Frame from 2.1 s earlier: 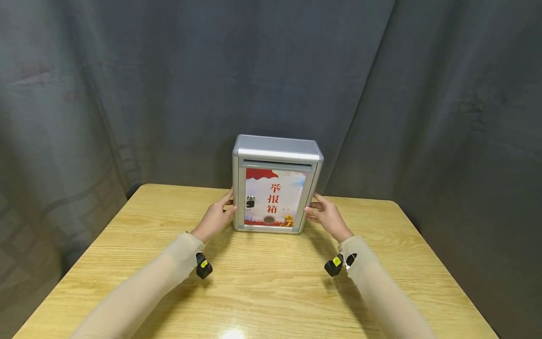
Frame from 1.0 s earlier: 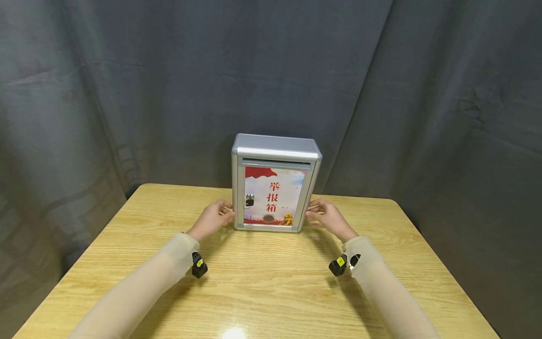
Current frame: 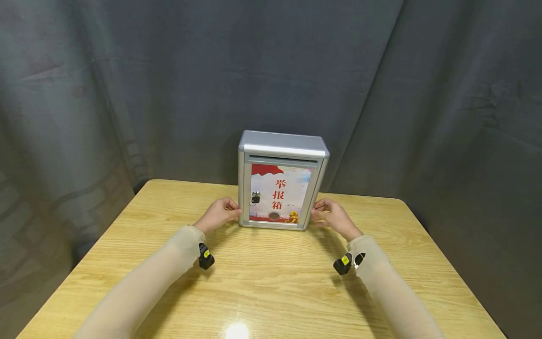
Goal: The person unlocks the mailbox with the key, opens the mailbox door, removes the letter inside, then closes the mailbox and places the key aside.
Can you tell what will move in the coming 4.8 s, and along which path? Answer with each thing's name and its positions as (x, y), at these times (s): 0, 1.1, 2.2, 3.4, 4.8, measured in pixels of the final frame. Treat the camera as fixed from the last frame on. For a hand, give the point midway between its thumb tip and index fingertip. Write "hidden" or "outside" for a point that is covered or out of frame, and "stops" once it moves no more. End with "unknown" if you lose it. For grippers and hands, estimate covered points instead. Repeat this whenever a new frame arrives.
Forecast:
right hand: (317, 211) (269, 213) (258, 202) (261, 207) (254, 204)

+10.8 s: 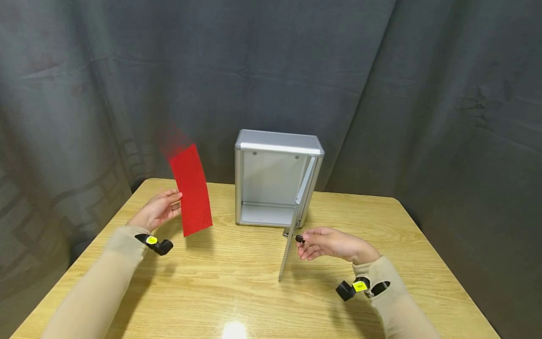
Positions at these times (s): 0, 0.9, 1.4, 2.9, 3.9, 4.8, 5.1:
black-headed keys: (300, 239) (299, 239) (300, 239) (299, 239) (299, 238) (287, 235) (270, 226)
red envelope: (192, 190) (210, 227) (210, 229) (209, 232) stops
left hand: (182, 194) (197, 223) (197, 223) (196, 226) (237, 206) stops
right hand: (304, 246) (304, 247) (303, 246) (303, 246) (303, 246) (290, 243) (272, 232)

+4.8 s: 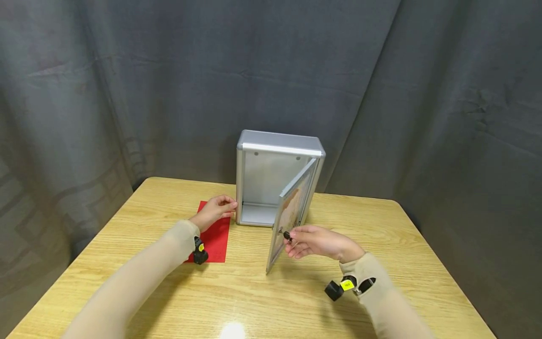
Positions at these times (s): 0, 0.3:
black-headed keys: (287, 235) (270, 226)
right hand: (290, 243) (273, 232)

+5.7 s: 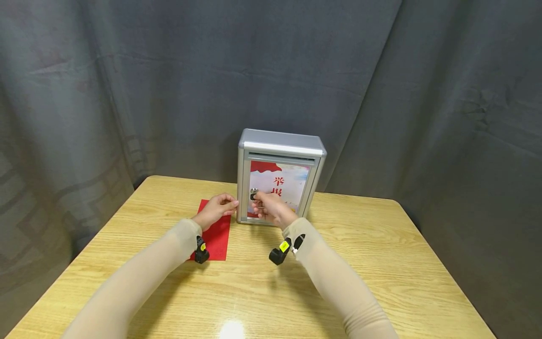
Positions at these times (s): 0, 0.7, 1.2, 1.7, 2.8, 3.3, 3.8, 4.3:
black-headed keys: (253, 197) (253, 197) (253, 198) (256, 204) (272, 239) stops
right hand: (255, 201) (255, 201) (254, 201) (257, 207) (277, 244) stops

